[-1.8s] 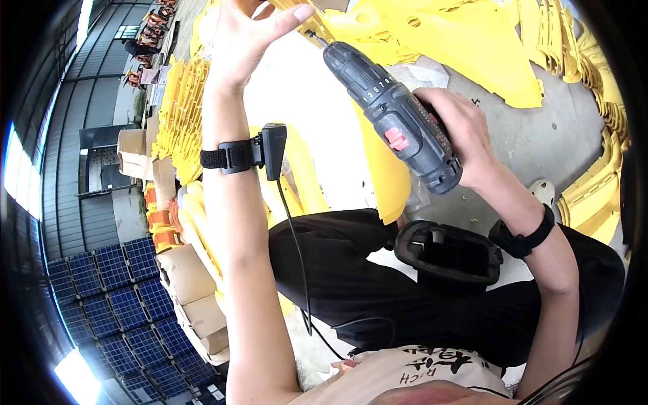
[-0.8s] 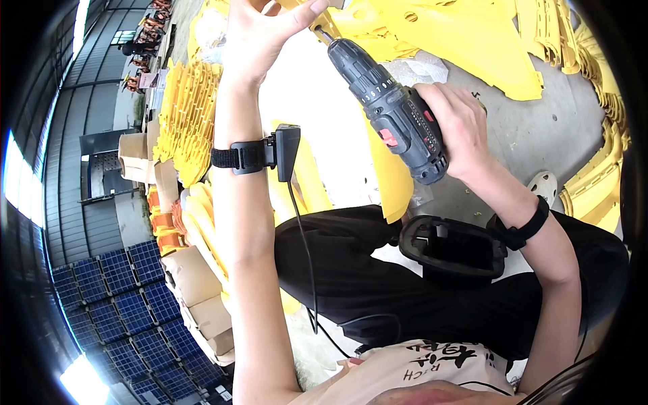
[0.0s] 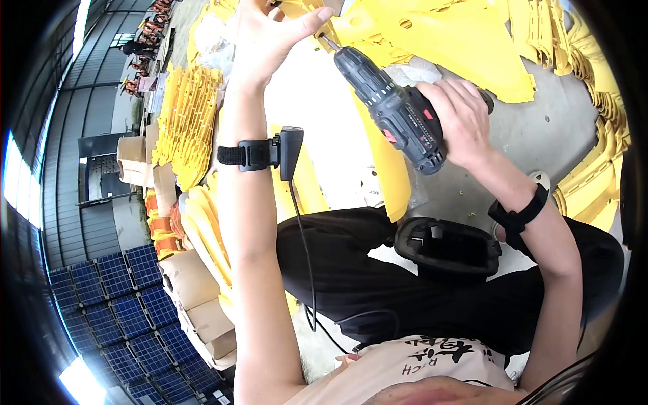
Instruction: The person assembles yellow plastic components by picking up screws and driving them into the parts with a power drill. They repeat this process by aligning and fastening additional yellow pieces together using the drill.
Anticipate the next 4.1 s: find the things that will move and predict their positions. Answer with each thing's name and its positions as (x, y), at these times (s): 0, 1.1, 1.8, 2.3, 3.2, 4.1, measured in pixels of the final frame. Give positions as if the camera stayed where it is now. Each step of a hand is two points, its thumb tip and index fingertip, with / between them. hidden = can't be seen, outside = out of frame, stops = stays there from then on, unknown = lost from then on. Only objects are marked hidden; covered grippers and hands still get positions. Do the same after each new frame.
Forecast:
cordless power drill: (400, 116) (487, 168) stops
assembled yellow plastic fender: (367, 127) (339, 85) (294, 98) hidden (156, 213) (185, 302)
left hand: (336, 0)/outside (275, 30)/(240, 2) (29, 151)/(57, 50) unknown
right hand: (428, 109)/(425, 87) (477, 141)/(474, 125) (439, 110)/(413, 94) (439, 33)/(431, 3) (411, 131)/(408, 126) (415, 168)/(413, 162)

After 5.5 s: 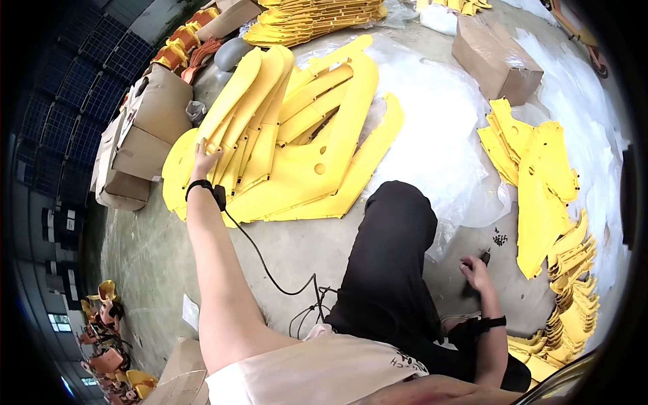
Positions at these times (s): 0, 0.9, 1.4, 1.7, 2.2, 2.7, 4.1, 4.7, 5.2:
wide yellow plastic panel with hole: (542, 197) (542, 197) (542, 197) (542, 197) (536, 221) (564, 190) hidden (490, 220) (496, 227)
long curved yellow plastic strip: hidden hidden hidden (486, 403) (486, 403) (486, 403) (486, 403) (469, 404) outside
left hand: (222, 150)/(203, 133) (566, 240)/(570, 230) (523, 270)/(527, 265) (517, 294)/(527, 288) (514, 263)/(522, 252) (507, 256)/(513, 245) unknown
right hand: (463, 265)/(463, 259) (567, 357)/(569, 346) (556, 356)/(560, 351) (567, 289)/(569, 285) (519, 226)/(525, 220) (568, 226)/(571, 224) unknown

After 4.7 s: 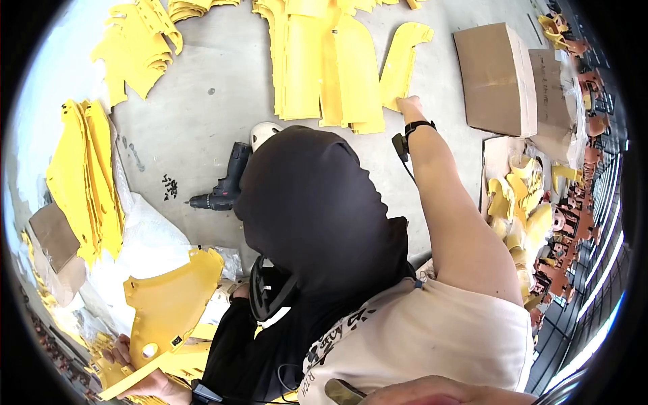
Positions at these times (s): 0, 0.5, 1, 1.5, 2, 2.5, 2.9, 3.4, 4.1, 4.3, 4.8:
wide yellow plastic panel with hole: (167, 309) (167, 314) (144, 323) (139, 299) (142, 302) (140, 292) (150, 288) (145, 280) (169, 254) (171, 255) (168, 278)
long curved yellow plastic strip: (401, 63) (453, 34) hidden hidden hidden hidden hidden hidden hidden hidden outside
left hand: (116, 390)/(106, 343) (111, 382)/(97, 338) (114, 395)/(93, 356) (125, 402)/(99, 372) (125, 399)/(102, 372) (127, 397)/(100, 368) (135, 396)/(106, 369) (127, 393)/(103, 367) (133, 376)/(109, 346) (135, 377)/(100, 343) (131, 395)/(105, 361)
right hand: (400, 96)/(410, 99) (445, 63)/(440, 63) outside unknown

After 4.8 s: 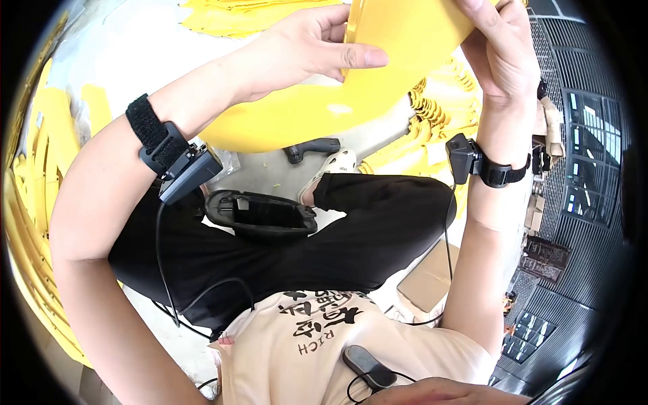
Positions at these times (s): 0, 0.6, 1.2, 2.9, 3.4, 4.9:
wide yellow plastic panel with hole: (309, 111) (307, 100) (311, 105) (257, 54) (208, 76) hidden
long curved yellow plastic strip: (420, 20) (370, 31) hidden outside hidden hidden
small black screw: hidden hidden hidden hidden (287, 84) (274, 100)
left hand: (388, 60)/(382, 39) (353, 36)/(358, 24) (339, 38)/(335, 25) (159, 4)/outside unknown
right hand: outside (413, 36)/(405, 21) (404, 42)/(399, 31) (316, 41)/(314, 43) (289, 86)/(287, 82) (274, 99)/(271, 97)

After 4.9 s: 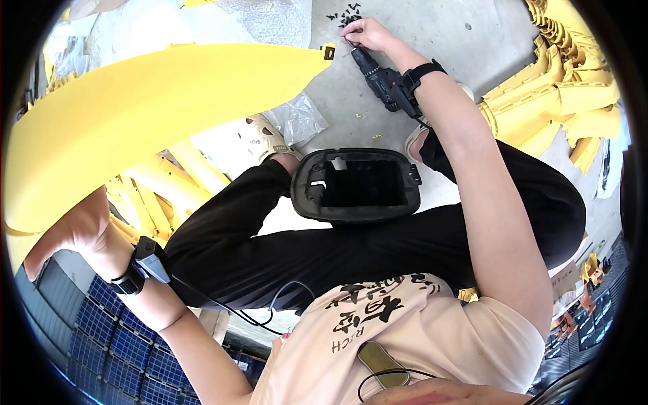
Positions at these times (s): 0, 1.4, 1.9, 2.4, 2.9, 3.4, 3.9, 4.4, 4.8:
cordless power drill: (383, 84) (388, 85) (381, 80) hidden hidden (580, 267) (571, 289) (575, 285) (571, 326)
wide yellow plastic panel with hole: hidden (180, 78) (128, 191) (121, 227) (144, 167) (155, 164) (151, 179) (178, 199) (222, 201)
small black screw: (343, 36) (344, 36) (327, 27) (278, 6) hidden (108, 76) (121, 93) (152, 100) (202, 116)
right hand: (344, 34)/(340, 32) (424, 90)/(402, 65) (411, 86)/(394, 56) unknown

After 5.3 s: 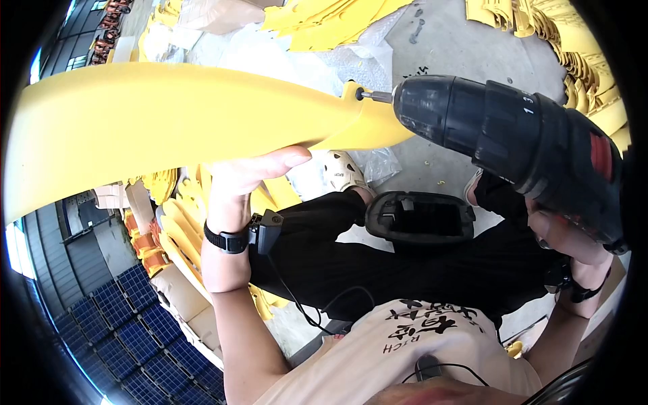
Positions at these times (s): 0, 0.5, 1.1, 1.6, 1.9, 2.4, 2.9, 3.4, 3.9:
cordless power drill: (532, 147) (525, 185) (521, 173) (530, 136) (453, 101) (443, 114) (432, 149) stops
wide yellow plastic panel with hole: (370, 127) (363, 151) (357, 134) (270, 133) (245, 146) (266, 130) (278, 109) (274, 116) (275, 119)
long curved yellow plastic strip: (167, 122) (168, 95) (166, 99) (208, 83) (175, 86) (139, 91) (149, 72) (162, 83) (177, 80)
small black screw: (359, 94) (365, 113) (362, 98) (313, 7) hidden hidden hidden hidden hidden
left hand: (308, 156)/(290, 114) (298, 163)/(286, 118) (296, 154)/(289, 106) (225, 101)/(222, 63) (179, 95)/(196, 52) (161, 66)/(172, 52) (182, 58)/(168, 59) (163, 76)/(148, 80) (125, 86)/(127, 93)
right hand: (542, 206)/(529, 159) (543, 207)/(551, 159) (526, 210)/(533, 158) (518, 168)/(523, 147) (476, 136)/(464, 100) (461, 133)/(459, 112) (438, 114)/(434, 110) (422, 82)/(420, 81) (414, 83)/(413, 80)

